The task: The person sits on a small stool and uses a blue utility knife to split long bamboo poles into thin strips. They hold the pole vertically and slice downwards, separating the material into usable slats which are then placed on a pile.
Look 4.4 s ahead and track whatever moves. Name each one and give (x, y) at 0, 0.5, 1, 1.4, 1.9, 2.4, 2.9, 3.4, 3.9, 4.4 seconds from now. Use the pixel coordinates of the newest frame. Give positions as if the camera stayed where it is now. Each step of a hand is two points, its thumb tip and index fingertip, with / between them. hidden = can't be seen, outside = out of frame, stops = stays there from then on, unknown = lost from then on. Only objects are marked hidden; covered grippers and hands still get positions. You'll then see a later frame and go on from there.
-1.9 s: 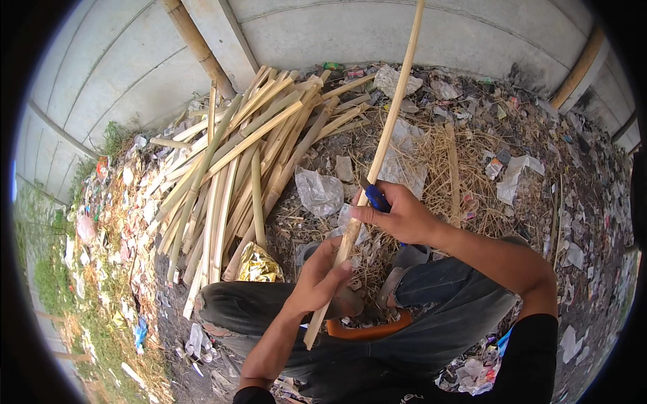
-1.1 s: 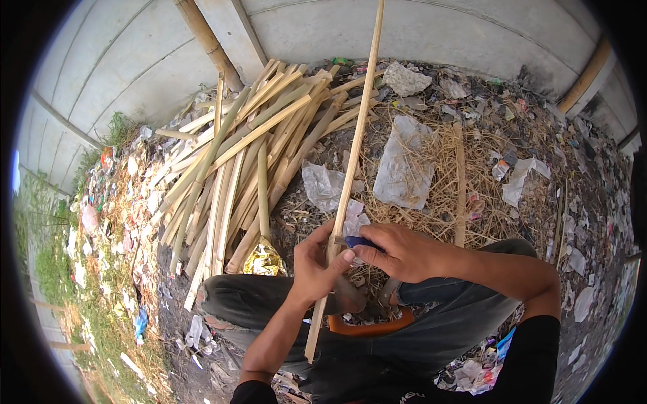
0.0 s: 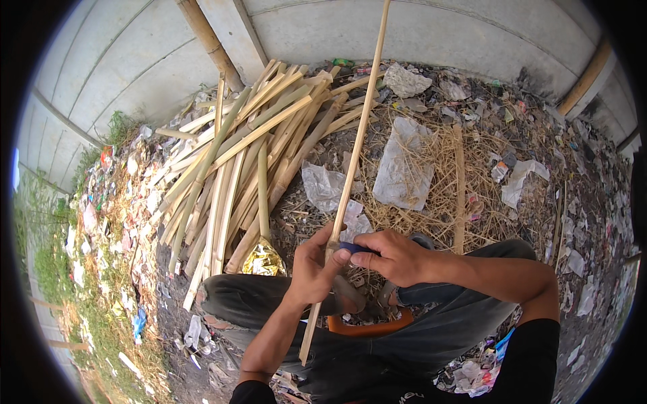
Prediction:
long bamboo strip: (349, 183) (350, 184) (349, 181) (357, 180) (348, 183) (347, 198) (370, 201) (416, 215) (413, 221) (369, 197)
blue utility knife: (352, 248) (354, 245) (352, 239) (401, 172) (353, 247) (349, 244) (416, 117) (496, 95) (532, 102) (387, 174)
left hand: (351, 252)/(344, 226) (350, 244)/(348, 229) (350, 248)/(347, 234) (348, 253)/(349, 234) (304, 233)/(339, 225) (311, 233)/(340, 228) (335, 257)/(354, 242) (367, 290)/(375, 262) (365, 296)/(375, 273) (352, 273)/(353, 246)
right hand: (351, 260)/(359, 258) (353, 257)/(359, 245) (356, 248)/(362, 234) (395, 181)/(407, 183) (349, 257)/(370, 250) (350, 247)/(368, 236) (410, 118)/(421, 133) (489, 88)/(492, 111) (526, 96)/(519, 108) (367, 180)/(378, 188)

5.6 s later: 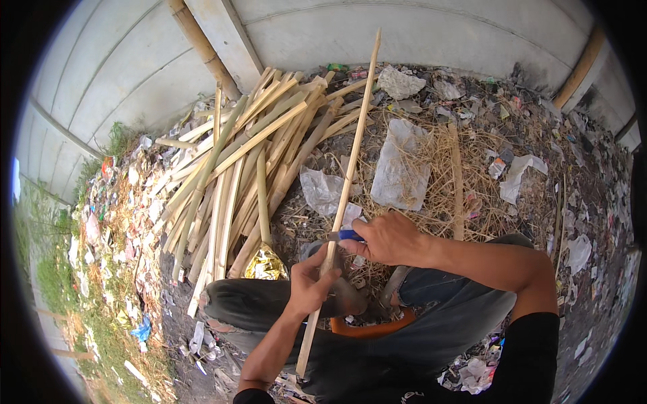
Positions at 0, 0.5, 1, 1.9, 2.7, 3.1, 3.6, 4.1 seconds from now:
long bamboo strip: (343, 202) (348, 205) (405, 202) (362, 212) (357, 222) (350, 226) (341, 229) (360, 231)
blue utility knife: (349, 235) (366, 194) (498, 94) (385, 174) (393, 199) (418, 141) (373, 181) (474, 94)
left hand: (338, 272)/(333, 246) (336, 279)/(336, 250) (351, 304)/(354, 271) (353, 274)/(347, 238) (345, 272)/(348, 246) (346, 274)/(348, 244) (337, 274)/(338, 244) (344, 286)/(353, 255)
right hand: (345, 240)/(369, 233) (359, 203)/(380, 200) (487, 94)/(492, 118) (360, 187)/(370, 196) (376, 207)/(369, 204) (409, 147)/(415, 149) (368, 188)/(387, 191) (470, 91)/(469, 114)

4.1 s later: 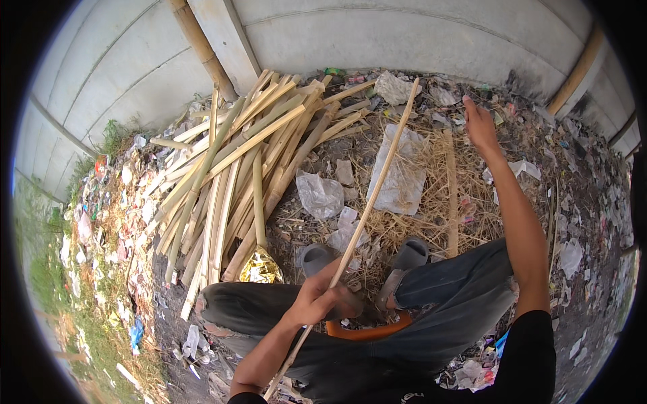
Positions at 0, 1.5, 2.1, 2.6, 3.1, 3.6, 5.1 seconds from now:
long bamboo strip: (357, 234) (351, 198) (352, 198) (352, 203) (419, 206) (387, 191) (343, 292)
blue utility knife: (469, 101) (352, 243) (354, 228) (370, 187) (492, 101) (421, 132) (387, 235)
left hand: (342, 289)/(350, 258) (336, 275)/(342, 252) (335, 281)/(341, 256) (333, 285)/(340, 258) (351, 310)/(365, 286) (346, 288)/(350, 261) (351, 301)/(338, 281)
right hand: (465, 98)/(463, 120) (348, 249)/(363, 241) (349, 239)/(368, 234) (361, 192)/(381, 196) (494, 95)/(478, 112) (401, 136)/(408, 156) (401, 232)/(397, 230)

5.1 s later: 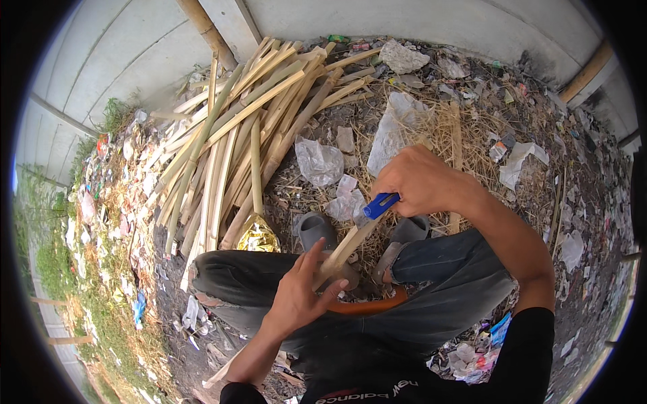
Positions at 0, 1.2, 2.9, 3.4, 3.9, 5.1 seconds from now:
long bamboo strip: (332, 265) (319, 252) (311, 247) (323, 253) (305, 236) (307, 219)
blue utility knife: (380, 205) (349, 190) (336, 214) (467, 67) (330, 221) (329, 193)
left hand: (340, 274)/(327, 253) (320, 207)/(334, 227) (318, 222)/(327, 225) (327, 254)/(336, 263) (316, 233)/(315, 244) (318, 206)/(314, 202)
right hand: (395, 203)/(391, 200) (342, 198)/(365, 188) (331, 224)/(355, 213) (460, 68)/(472, 89) (324, 228)/(348, 222) (324, 201)/(350, 196)

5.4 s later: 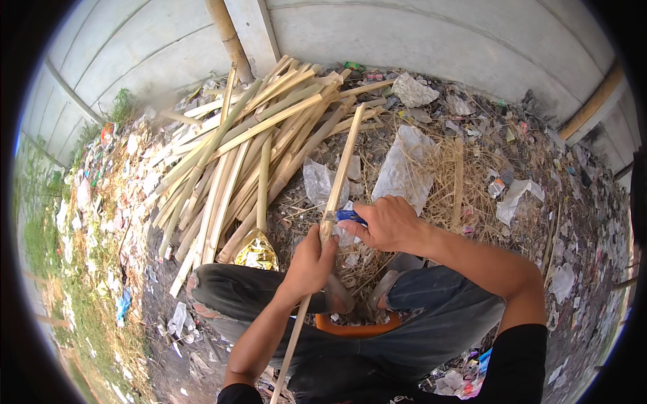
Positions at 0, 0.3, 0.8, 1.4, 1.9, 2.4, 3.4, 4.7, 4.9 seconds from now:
long bamboo strip: (319, 249) (332, 266) (313, 246) (325, 265) (308, 251) (318, 250) (316, 251) (329, 273) (337, 278)
blue utility knife: (349, 216) (401, 132) (361, 193) (385, 150) (376, 172) (345, 224) (341, 237) (394, 146) (460, 104)
left hand: (334, 239)/(327, 238) (342, 273)/(334, 273) (325, 247)/(311, 245) (336, 272)/(323, 270) (321, 255)/(304, 250) (328, 250)/(312, 243) (328, 254)/(313, 250) (340, 289)/(338, 290) (331, 308)/(334, 303)
right hand: (342, 227)/(366, 223) (404, 135)/(419, 151) (358, 197)/(377, 201) (384, 147)/(402, 163) (371, 175)/(390, 185) (342, 223)/(363, 218) (336, 246)/(357, 238) (395, 138)/(406, 152) (448, 102)/(451, 122)

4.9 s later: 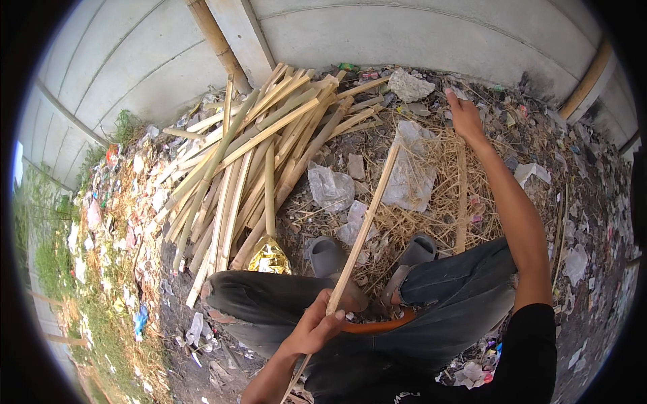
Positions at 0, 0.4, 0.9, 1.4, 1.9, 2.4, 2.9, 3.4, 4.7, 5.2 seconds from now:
long bamboo strip: (345, 275) (323, 252) (340, 273) (326, 250) (322, 247) (325, 279) (330, 244) (331, 256) (332, 252) (325, 270)
blue utility knife: (453, 93) (351, 228) (416, 112) (357, 211) (340, 236) (443, 82) (350, 225) (411, 126) (369, 185) (435, 110)
left hand: (340, 304)/(343, 300) (327, 257)/(337, 251) (338, 284)/(340, 280) (331, 256)/(336, 253) (330, 250)/(326, 237) (333, 289)/(340, 286) (340, 247)/(339, 240) (337, 270)/(340, 265) (339, 262)/(334, 252) (331, 276)/(330, 268)
right hand: (441, 92)/(447, 112) (346, 235)/(369, 230) (404, 119)/(421, 141) (350, 219)/(374, 223) (337, 248)/(357, 231) (436, 90)/(445, 111) (346, 226)/(371, 225) (392, 131)/(407, 145) (358, 201)/(383, 200) (422, 107)/(434, 131)

